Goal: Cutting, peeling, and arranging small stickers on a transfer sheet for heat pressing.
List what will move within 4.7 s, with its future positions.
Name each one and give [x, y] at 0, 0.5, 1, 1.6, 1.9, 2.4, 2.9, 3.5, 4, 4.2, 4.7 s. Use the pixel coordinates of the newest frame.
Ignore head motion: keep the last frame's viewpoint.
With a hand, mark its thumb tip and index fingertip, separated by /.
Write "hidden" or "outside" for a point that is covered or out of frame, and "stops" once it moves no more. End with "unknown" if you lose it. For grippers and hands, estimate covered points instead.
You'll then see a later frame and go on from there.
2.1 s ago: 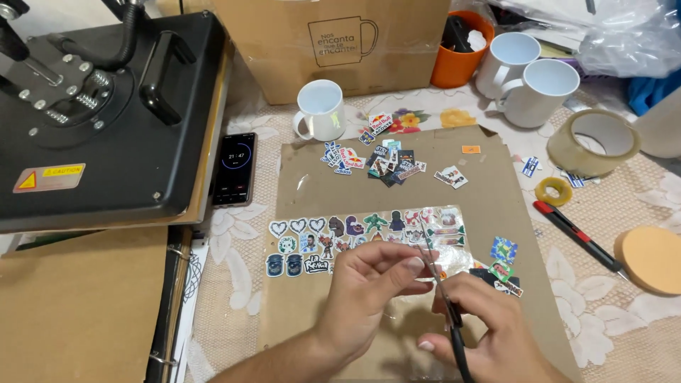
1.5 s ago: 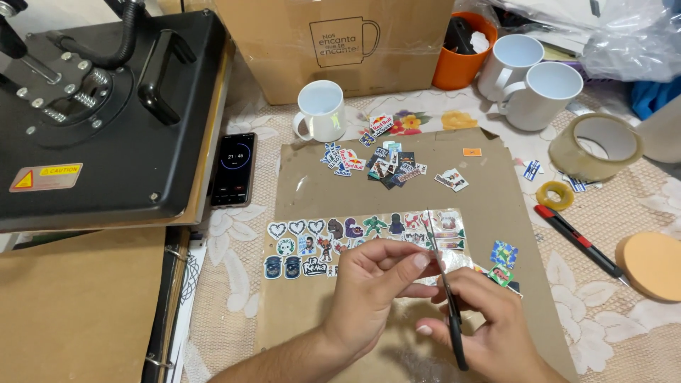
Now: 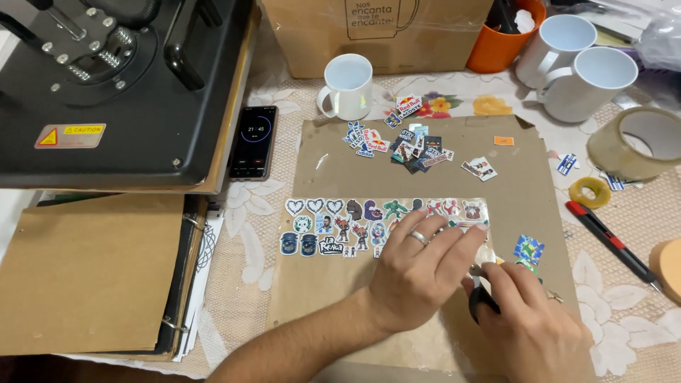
black-handled scissors: [479, 287] [576, 234] [570, 240] stops
small orange and white sticker: [456, 267] [456, 267] [456, 267] [442, 280] [436, 287] [431, 307] [433, 309] [430, 311] [427, 312] [433, 353] [436, 359]
left hand: [458, 245]/[480, 227] [330, 205]/[314, 177] [318, 206]/[303, 182] [356, 243]/[341, 209] [418, 286]/[417, 276] [418, 309]/[414, 300] [420, 311]/[414, 300] [413, 322]/[415, 312] [403, 327]/[385, 336] [414, 352]/[419, 353] [411, 359]/[416, 353]
right hand: [489, 267]/[494, 267] [594, 264]/[589, 232] [465, 279]/[463, 265] [458, 275]/[455, 273] [447, 301]/[464, 300] [452, 333]/[464, 333] [456, 337]/[469, 341] [449, 335]/[464, 336] [461, 343]/[449, 323] [449, 342]/[445, 338] [453, 344]/[447, 337]

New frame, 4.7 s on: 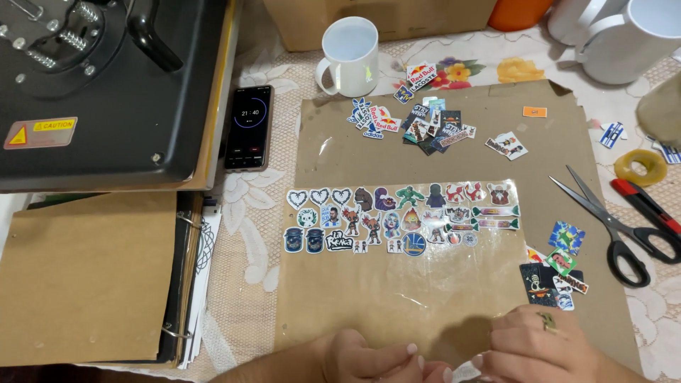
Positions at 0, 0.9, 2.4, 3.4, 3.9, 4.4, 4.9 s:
black-handled scissors: [613, 226] [613, 226] [613, 226] [613, 226] [613, 225] [618, 235] [527, 307]
small orange and white sticker: [465, 372] [374, 255] [493, 237] [501, 234] stops
left hand: [436, 371]/[441, 366] [330, 270]/[316, 227] [465, 261]/[489, 218] [467, 260]/[493, 220] [424, 207]/[431, 195] [419, 252]/[427, 236] [461, 282]/[474, 272]
right hand: [486, 356]/[478, 348] [378, 253]/[394, 271] [510, 239]/[507, 247] [515, 237]/[527, 237] [624, 242]/[630, 229] [641, 275]/[641, 226] [496, 344]/[514, 315]

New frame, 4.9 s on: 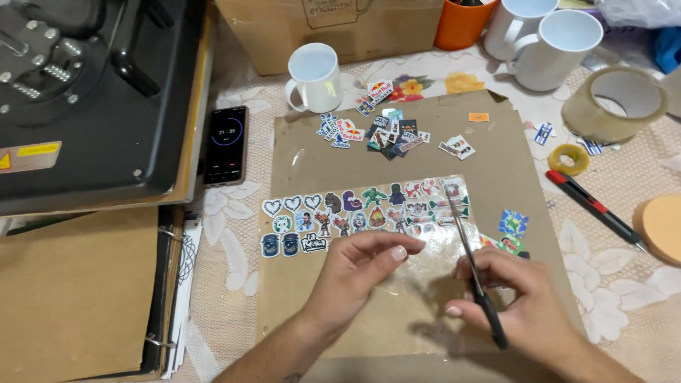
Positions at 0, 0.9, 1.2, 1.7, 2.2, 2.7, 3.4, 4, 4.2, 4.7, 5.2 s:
black-handled scissors: [476, 279] [475, 266] [470, 264] [427, 294] [429, 288] [420, 281] [571, 199] [577, 193] stops
blue and green square sticker: [513, 223] [513, 223] [513, 223] [513, 223] [513, 223] [513, 223] [513, 223] [507, 223] [510, 227] [440, 262] [424, 308]
strip of clear tape: [417, 251] [421, 272] [415, 268] [399, 265] [404, 264] [394, 248] hidden hidden hidden hidden hidden
left hand: [406, 252]/[418, 243] [410, 285]/[406, 244] [404, 271]/[406, 263] [392, 260]/[396, 250] [397, 262]/[400, 247] [397, 256]/[388, 250] [393, 261]/[389, 243] [380, 337]/[369, 273] [379, 332]/[371, 267] [420, 298]/[369, 251] [425, 314]/[417, 305]
right hand: [445, 309]/[460, 283] [435, 283]/[448, 272] [429, 291]/[448, 272] [392, 323]/[410, 299] [397, 311]/[417, 297] [409, 277]/[423, 273] [584, 234]/[586, 200] [511, 243]/[520, 223] [518, 234]/[520, 223] [464, 263]/[457, 267] [453, 318]/[439, 304]

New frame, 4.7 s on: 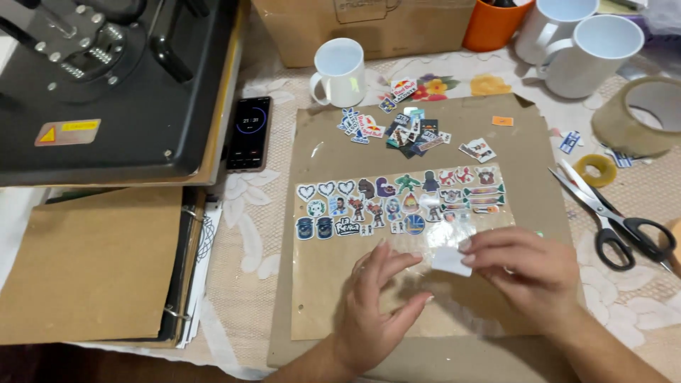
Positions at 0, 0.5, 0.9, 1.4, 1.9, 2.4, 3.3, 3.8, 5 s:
blue and green square sticker: [451, 261] [432, 304] [429, 299] [428, 279] [328, 250] [302, 252] [297, 250] [301, 251] [318, 234]
left hand: [428, 294]/[382, 243] [432, 310]/[425, 299] [423, 300]/[410, 297] [408, 296]/[358, 254] [308, 296]/[275, 221] [304, 298]/[276, 227] [305, 297]/[282, 247] [301, 299]/[283, 247] [435, 271]/[438, 257]
right hand: [475, 263]/[467, 267] [459, 315]/[446, 301] [459, 307]/[441, 297] [447, 286]/[440, 276] [335, 246]/[337, 239] [306, 247]/[321, 228] [308, 248]/[319, 229] [315, 249]/[320, 225] [625, 252]/[624, 215]

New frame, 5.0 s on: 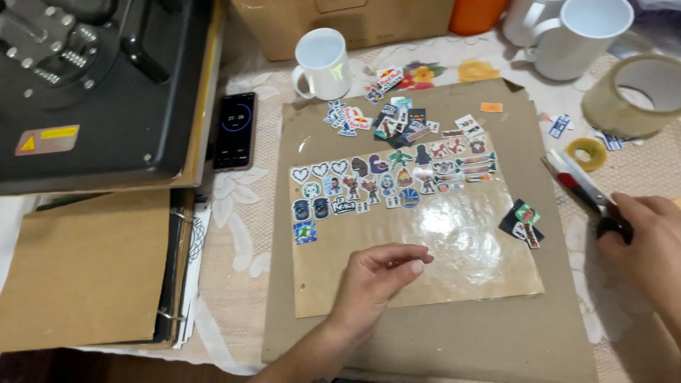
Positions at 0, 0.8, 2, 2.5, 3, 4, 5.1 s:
black-handled scissors: [592, 200] [442, 293] [455, 273] [456, 286] stops
green portrait sticker: [527, 214] [527, 214] [527, 214] [526, 215] [526, 216] [426, 256] [368, 233]
strip of clear tape: hidden [424, 265] [418, 250] hidden hidden hidden hidden
left hand: [421, 265]/[425, 251] [416, 261]/[425, 251] [413, 247]/[398, 202] [406, 246]/[392, 207] [398, 246]/[392, 210] [411, 267]/[410, 270] [322, 260]/[266, 204]
right hand: [612, 235]/[611, 198] [416, 326]/[425, 298] [466, 298]/[463, 262] [521, 228]/[536, 213] [522, 222]/[534, 217] [448, 276]/[435, 264] [377, 238]/[364, 234]

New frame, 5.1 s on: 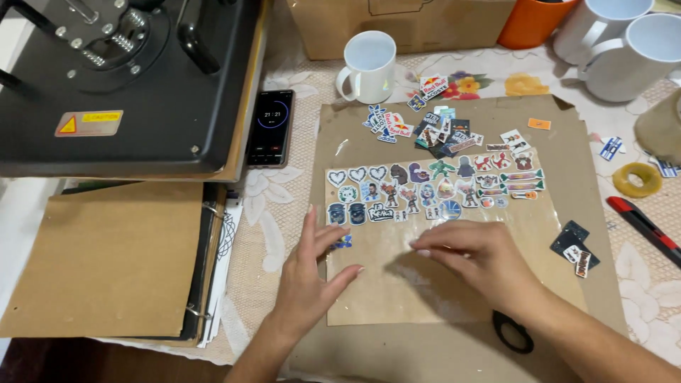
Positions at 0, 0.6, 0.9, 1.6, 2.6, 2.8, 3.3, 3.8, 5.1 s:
black-handled scissors: [505, 322] [505, 322] [505, 322] [505, 322] [505, 322] [513, 298] [506, 290] [485, 281] [476, 270]
green portrait sticker: [413, 245] [359, 237] [356, 235] [355, 238] [360, 234] stops
left hand: [363, 269]/[312, 207] [356, 275]/[336, 230] [355, 274]/[338, 232] [354, 274]/[348, 235] [360, 274]/[363, 231] [377, 266]/[383, 254] [385, 268]/[371, 234] [425, 253]/[420, 239] [436, 241]/[439, 235]
right hand: [427, 252]/[413, 245] [372, 231]/[372, 204] [372, 229]/[372, 200] [366, 235]/[368, 207] [567, 302]/[562, 289] [515, 324]/[510, 296] [507, 321]/[498, 282] [449, 306]/[453, 277] [447, 299]/[456, 279]

